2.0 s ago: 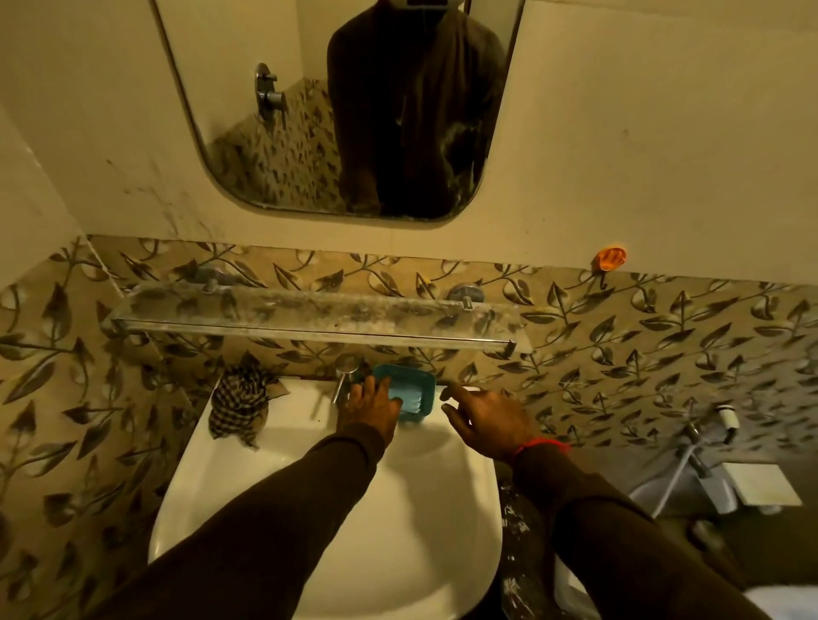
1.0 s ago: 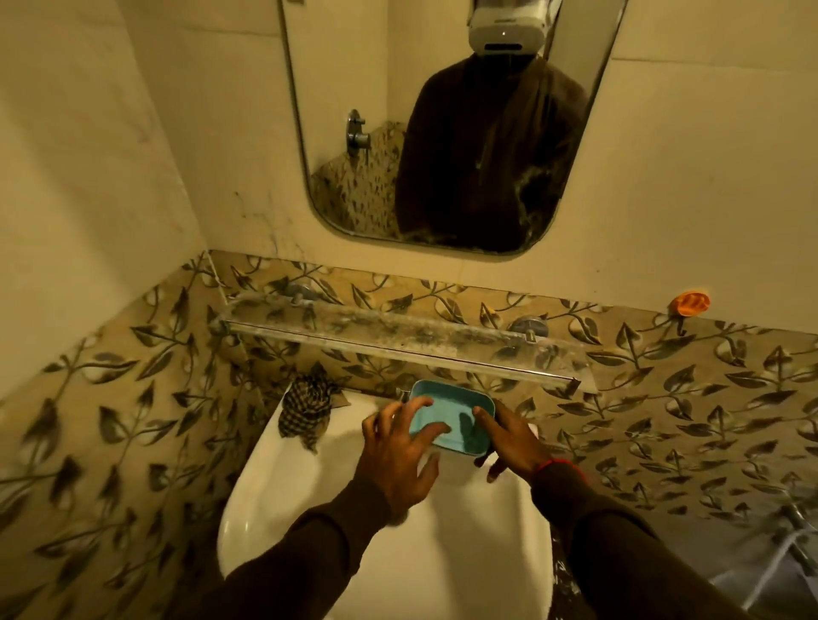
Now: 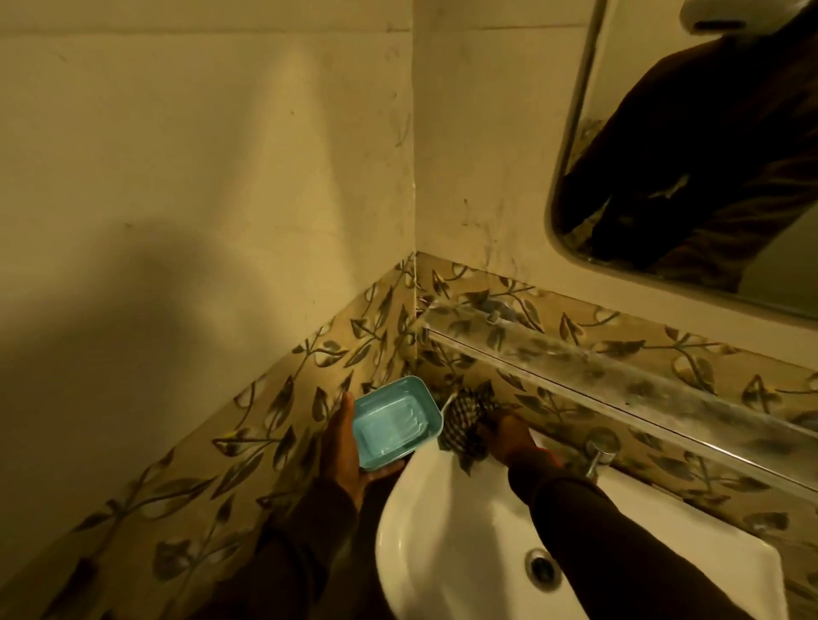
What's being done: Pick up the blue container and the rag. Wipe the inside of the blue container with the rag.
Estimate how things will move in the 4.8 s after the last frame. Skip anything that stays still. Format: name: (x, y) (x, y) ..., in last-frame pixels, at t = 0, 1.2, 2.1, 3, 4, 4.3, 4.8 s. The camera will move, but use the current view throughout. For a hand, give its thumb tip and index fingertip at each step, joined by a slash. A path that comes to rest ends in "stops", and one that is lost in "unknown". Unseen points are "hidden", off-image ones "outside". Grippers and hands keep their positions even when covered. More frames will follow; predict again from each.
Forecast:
blue plastic container: (395, 422) (412, 394) (772, 420) (788, 430) (805, 396) outside outside
checkered rag: (468, 423) (511, 410) (716, 452) (804, 510) (756, 446) (754, 399) (795, 402)
left hand: (357, 395)/(383, 404) (365, 364)/(396, 373) (715, 346)/(720, 377) (721, 346)/(750, 375) (725, 314)/(748, 343) (750, 273)/(742, 303) (777, 262)/(768, 290)
right hand: (480, 429)/(483, 422) (563, 364)/(548, 353) (716, 458)/(675, 425) (747, 470)/(703, 438) (744, 408)/(720, 423) (773, 363)/(749, 348) outside

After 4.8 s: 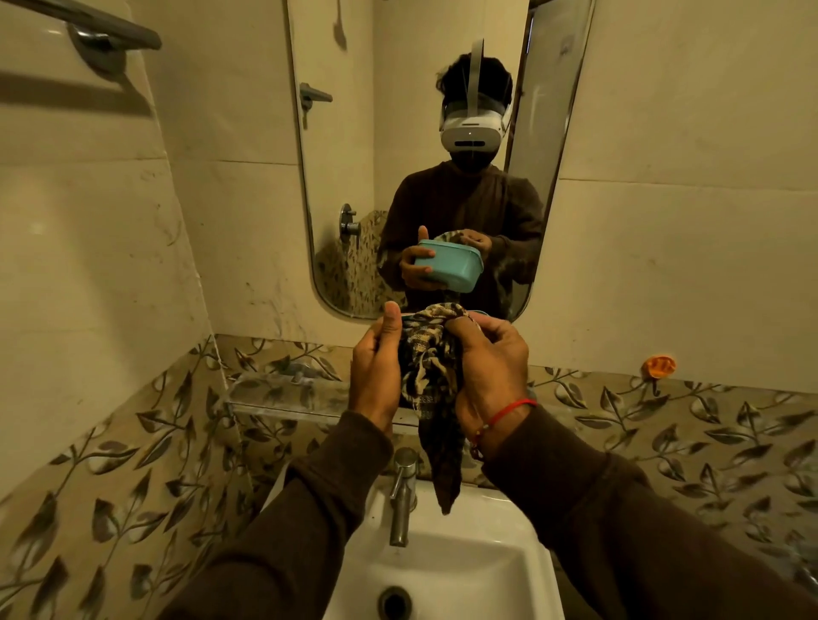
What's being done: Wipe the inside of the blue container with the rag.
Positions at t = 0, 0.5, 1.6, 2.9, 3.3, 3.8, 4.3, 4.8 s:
blue plastic container: (470, 317) (491, 333) (407, 330) (427, 348) (412, 346) (408, 358) (415, 367) (404, 348)
checkered rag: (432, 377) (424, 412) (429, 397) (415, 405) (420, 382) (413, 402) (414, 383) (413, 400)
left hand: (391, 300)/(418, 316) (403, 314)/(444, 335) (389, 294)/(419, 320) (383, 300)/(405, 325) (358, 307)/(414, 328) (360, 328)/(422, 332) (373, 322)/(427, 320) (370, 296)/(416, 313)
right hand: (449, 320)/(461, 314) (407, 355)/(412, 344) (424, 361)/(397, 339) (416, 407)/(408, 388) (410, 370)/(403, 364) (419, 354)/(402, 371) (415, 345)/(399, 324) (421, 383)/(387, 376)

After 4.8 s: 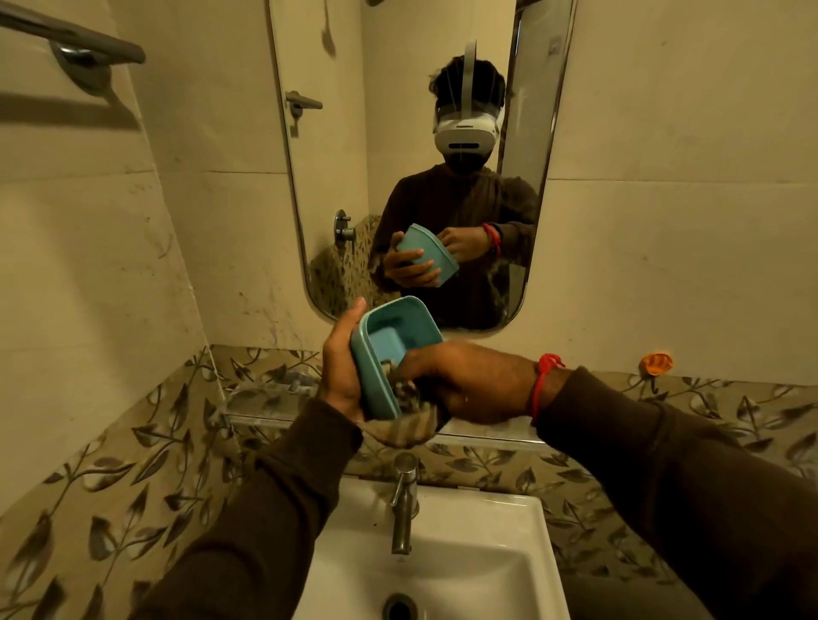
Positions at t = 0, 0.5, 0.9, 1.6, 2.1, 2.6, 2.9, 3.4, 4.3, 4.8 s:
blue plastic container: (397, 354) (397, 373) (396, 372) (393, 371) (385, 358) (357, 376) (375, 368) (386, 375) (381, 372) (400, 364)
checkered rag: (408, 407) (419, 379) (410, 402) (425, 403) (400, 406) (452, 460) (398, 385) (389, 405) (440, 442) (394, 356)
left hand: (362, 303)/(409, 318) (370, 307)/(415, 321) (372, 293)/(405, 325) (357, 284)/(415, 312) (337, 282)/(381, 304) (308, 311)/(361, 316) (343, 306)/(396, 307) (333, 312)/(386, 322) (319, 315)/(380, 318) (339, 319)/(406, 320)
right hand: (414, 389)/(381, 383) (403, 348)/(391, 327) (436, 449)/(413, 394) (404, 381)/(374, 323) (411, 444)/(365, 374) (463, 418)/(415, 415) (395, 390)/(392, 351) (394, 462)/(380, 408) (423, 372)/(420, 396) (389, 374)/(382, 327)

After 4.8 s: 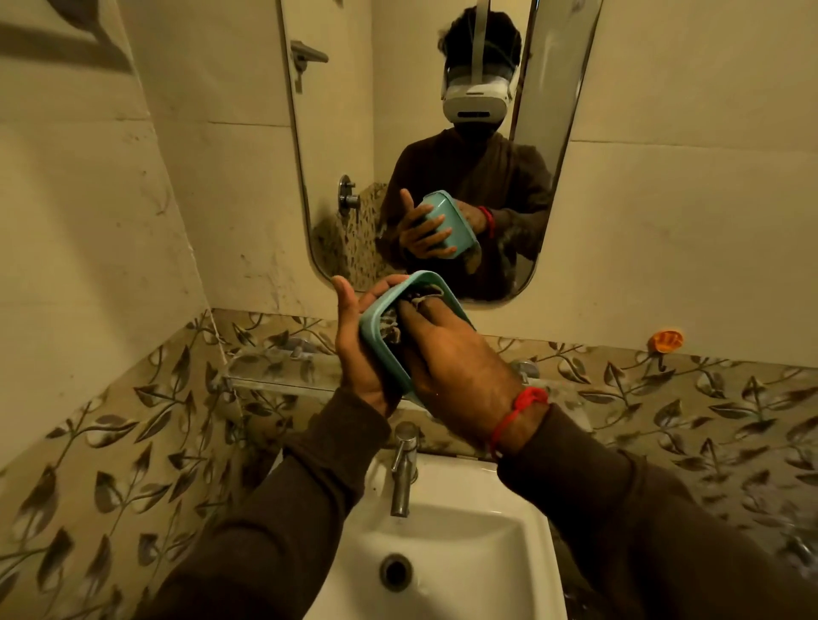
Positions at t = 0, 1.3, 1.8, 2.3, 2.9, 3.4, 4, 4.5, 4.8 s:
blue plastic container: (406, 331) (388, 352) (402, 358) (405, 364) (389, 381) (384, 378) (404, 367) (402, 375) (411, 382)
checkered rag: (401, 322) (435, 312) (399, 338) (402, 338) (415, 311) (432, 358) (393, 348) (418, 417) (444, 404)
left hand: (345, 281)/(413, 287) (339, 304)/(407, 303) (344, 285)/(427, 305) (347, 301)/(415, 309) (336, 319)/(400, 316) (357, 343)/(398, 349) (352, 304)/(426, 324) (364, 295)/(414, 330) (385, 285)/(441, 319)
right hand: (395, 339)/(389, 292) (439, 307)/(408, 274) (395, 378)/(390, 322) (403, 351)/(382, 329) (446, 292)/(413, 244) (424, 318)/(407, 305) (380, 376)/(361, 347) (431, 461)/(387, 427) (425, 364)/(414, 329)

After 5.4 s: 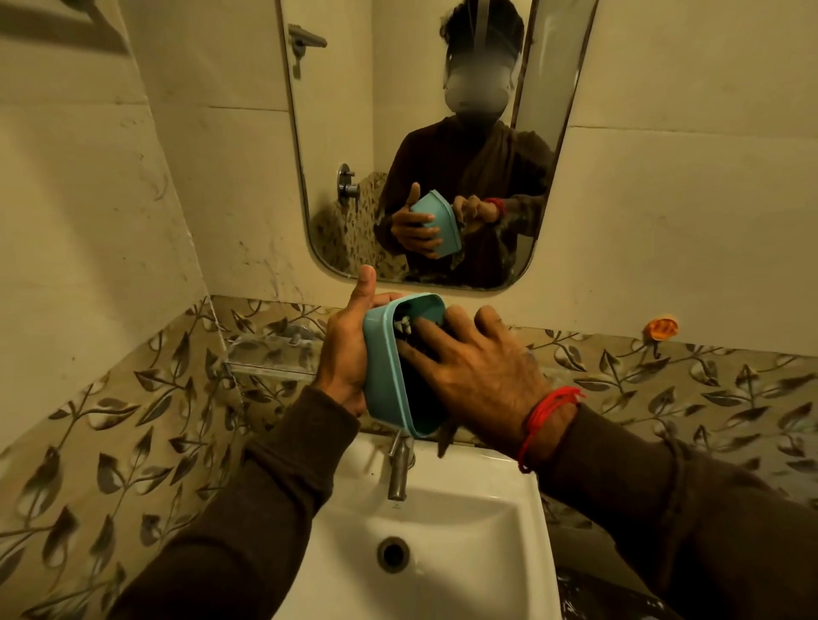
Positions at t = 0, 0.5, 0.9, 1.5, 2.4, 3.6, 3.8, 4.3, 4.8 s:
blue plastic container: (405, 363) (407, 357) (402, 345) (383, 359) (394, 376) (405, 372) (400, 369) (424, 384) (413, 384)
checkered rag: (419, 371) (422, 412) (404, 367) (508, 268) (405, 383) (399, 340) (396, 384) (422, 388) (416, 359)
left hand: (371, 269)/(419, 303) (369, 276)/(413, 300) (359, 270)/(409, 289) (312, 289)/(382, 305) (360, 313)/(384, 316) (374, 303)/(428, 319) (360, 299)/(418, 321) (378, 312)/(429, 327) (381, 300)/(427, 327)
right hand: (436, 408)/(406, 331) (399, 393)/(405, 377) (409, 329)/(389, 329) (529, 244)/(483, 222) (400, 425)/(391, 386) (395, 347)/(389, 316) (397, 381)/(376, 363) (405, 380)/(372, 343) (413, 399)/(420, 359)

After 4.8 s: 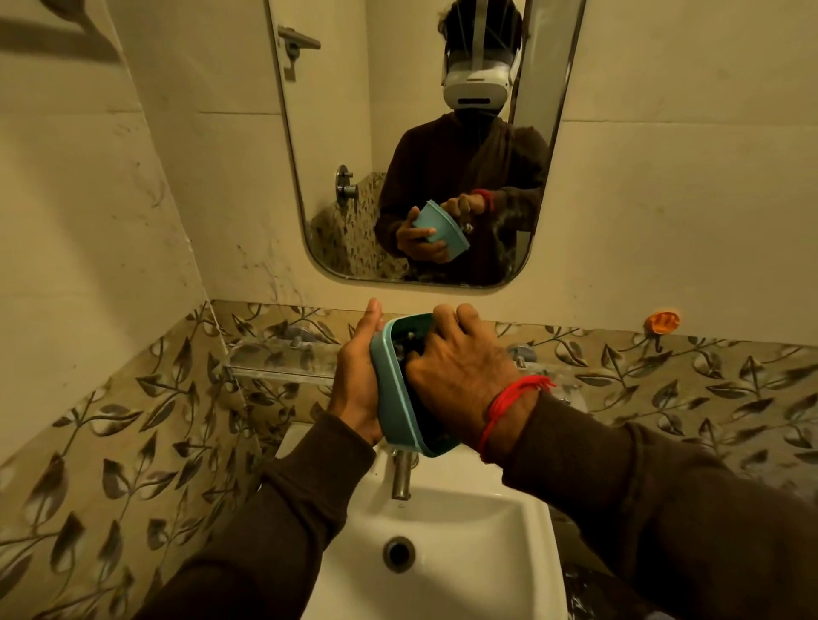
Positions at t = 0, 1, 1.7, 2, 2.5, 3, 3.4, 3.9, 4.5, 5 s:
blue plastic container: (412, 384) (372, 342) (355, 357) (362, 352) (375, 360) (378, 368) (372, 365) (353, 350) (379, 367) (388, 359)
checkered rag: (414, 358) (405, 394) (489, 317) (448, 325) (392, 366) (394, 367) (384, 396) (419, 316) (360, 345) (369, 333)
left hand: (378, 301)/(425, 326) (324, 302)/(395, 310) (266, 310)/(327, 305) (271, 310)/(331, 298) (306, 305)/(356, 304) (322, 304)/(364, 311) (319, 304)/(362, 309) (262, 310)/(328, 298) (310, 306)/(370, 304) (332, 299)/(391, 298)
right hand: (412, 398)/(417, 358) (423, 362)/(396, 360) (521, 276)/(487, 266) (465, 290)/(462, 268) (393, 404)/(395, 365) (394, 416)/(375, 367) (386, 407)/(374, 384) (425, 287)/(439, 236) (346, 364)/(353, 331) (367, 351)/(366, 312)

